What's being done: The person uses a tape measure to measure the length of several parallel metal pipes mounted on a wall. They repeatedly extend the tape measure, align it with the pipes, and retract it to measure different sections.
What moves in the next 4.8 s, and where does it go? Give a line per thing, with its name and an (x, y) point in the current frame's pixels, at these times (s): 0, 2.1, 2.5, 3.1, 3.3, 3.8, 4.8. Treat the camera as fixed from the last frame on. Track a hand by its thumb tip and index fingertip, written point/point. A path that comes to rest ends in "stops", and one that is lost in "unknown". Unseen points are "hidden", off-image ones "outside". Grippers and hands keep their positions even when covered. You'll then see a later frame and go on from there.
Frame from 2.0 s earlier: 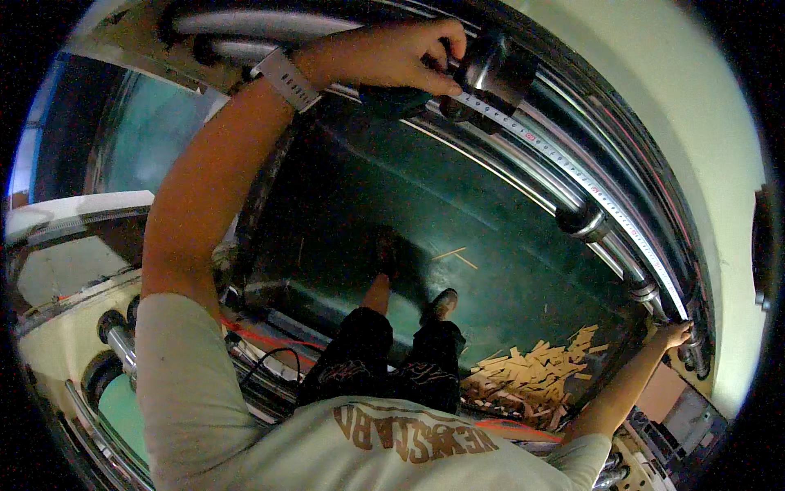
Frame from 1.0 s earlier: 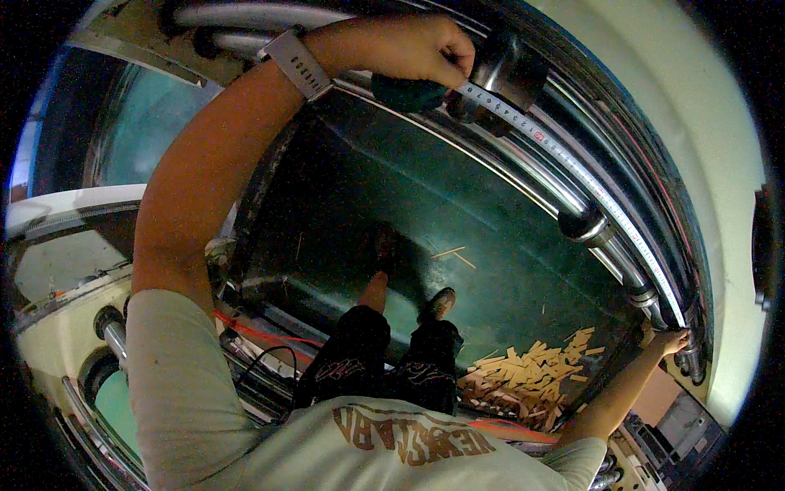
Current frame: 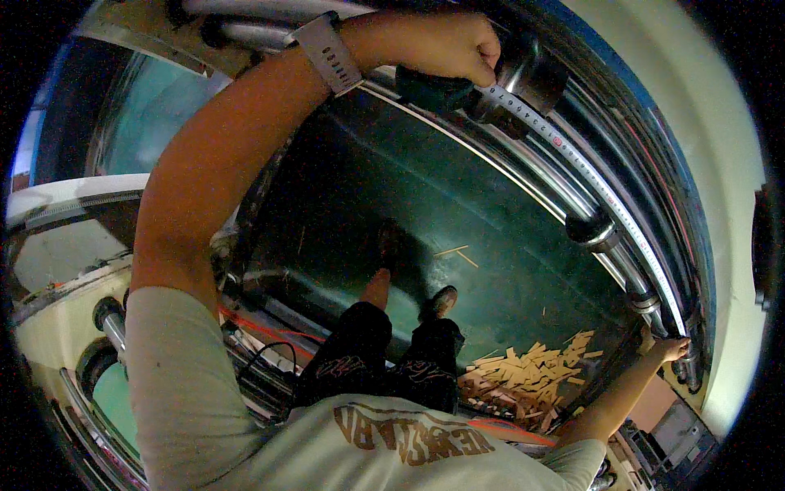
tape measure with dark green case and white blade: (434, 90) (481, 95) (415, 98) (429, 89) (423, 86) (428, 84) (431, 78)
left hand: (489, 89)/(473, 80) (479, 107)/(539, 52) (482, 102)/(477, 81) (492, 88)/(478, 86) (496, 86)/(483, 84) (492, 85)/(479, 81) (484, 83)/(468, 77)
right hand: (658, 328)/(684, 331) (686, 345)/(692, 343) (677, 325)/(683, 330) (653, 331)/(684, 328) (651, 322)/(681, 320) unknown

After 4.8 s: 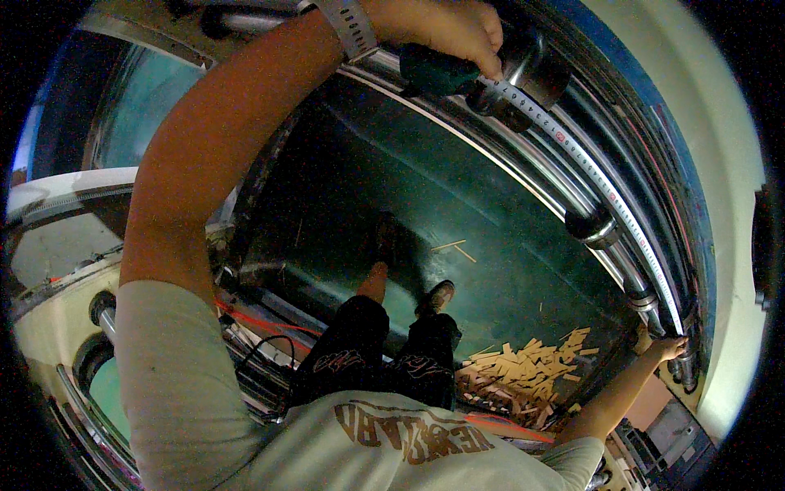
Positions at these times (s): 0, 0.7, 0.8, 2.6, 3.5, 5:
tape measure with dark green case and white blade: (438, 71) (434, 95) (431, 94) (450, 79) (474, 84) (411, 97)
left hand: (493, 77)/(477, 71) (444, 73)/(438, 64) (441, 73)/(435, 67) (492, 77)/(475, 72) (481, 103)/(524, 28) (482, 112)/(532, 38)
right hand: (631, 306)/(667, 312) (676, 329)/(672, 331) (675, 330)/(670, 333) (676, 350)/(688, 352) (679, 324)/(682, 328) (677, 334)/(685, 334)

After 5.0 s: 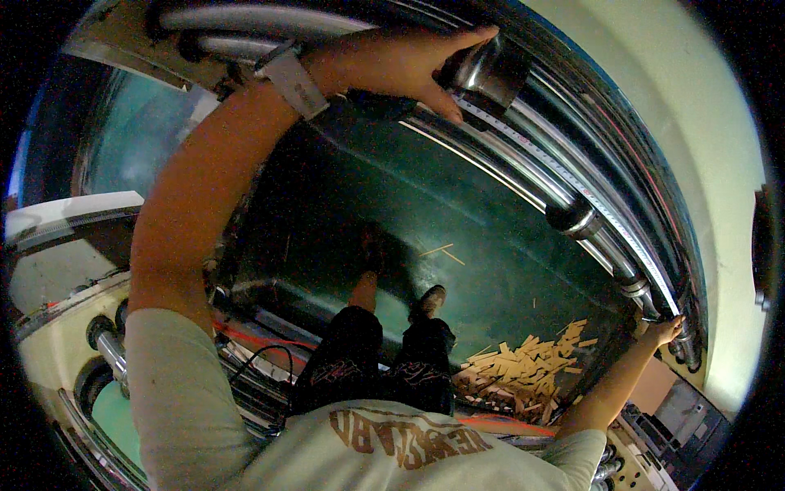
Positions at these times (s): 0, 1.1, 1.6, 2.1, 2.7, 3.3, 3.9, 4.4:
tape measure with dark green case and white blade: (383, 106) (394, 75) (395, 76) (305, 245) (282, 235) (419, 175) (467, 179) (468, 156)
left hand: (453, 116)/(498, 37) (457, 73)/(439, 74) (450, 78)/(445, 71) (317, 252)/(312, 245) (291, 235)/(292, 232) (371, 145)/(372, 137) (364, 119)/(363, 113) (379, 109)/(372, 107)
right hand: (671, 309)/(679, 308) (677, 299)/(677, 299) (668, 309)/(677, 308) (551, 279)/(551, 274) (564, 224)/(575, 218) (658, 316)/(654, 309) (665, 309)/(662, 311) (665, 310)/(663, 310)

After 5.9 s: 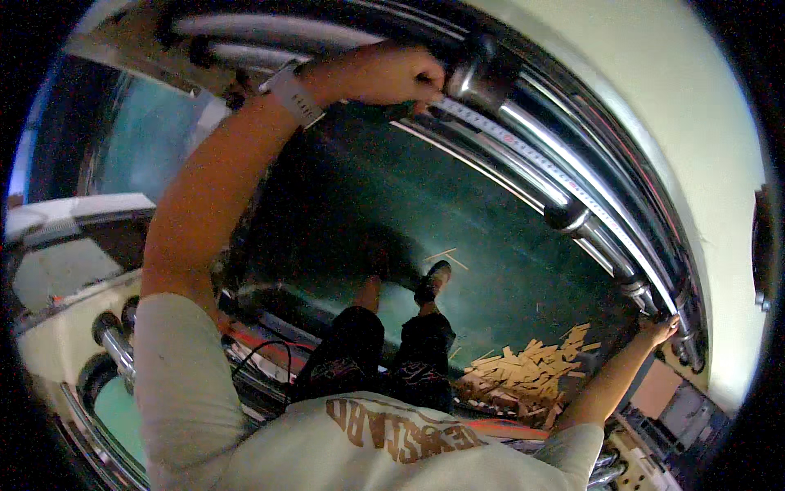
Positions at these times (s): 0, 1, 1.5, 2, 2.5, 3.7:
tape measure with dark green case and white blade: (389, 110) (407, 85) (412, 82) (449, 90) (445, 98) (385, 86)
left hand: (443, 101)/(429, 100) (435, 80)/(423, 82) (439, 79)/(426, 83) (446, 104)/(469, 35) (444, 110)/(487, 33) (424, 92)/(416, 87)
right hand: (659, 321)/(679, 323) (657, 308)/(675, 309) (668, 316)/(679, 318) (680, 324)/(679, 325) (683, 327)/(679, 325) (673, 320)/(672, 312)

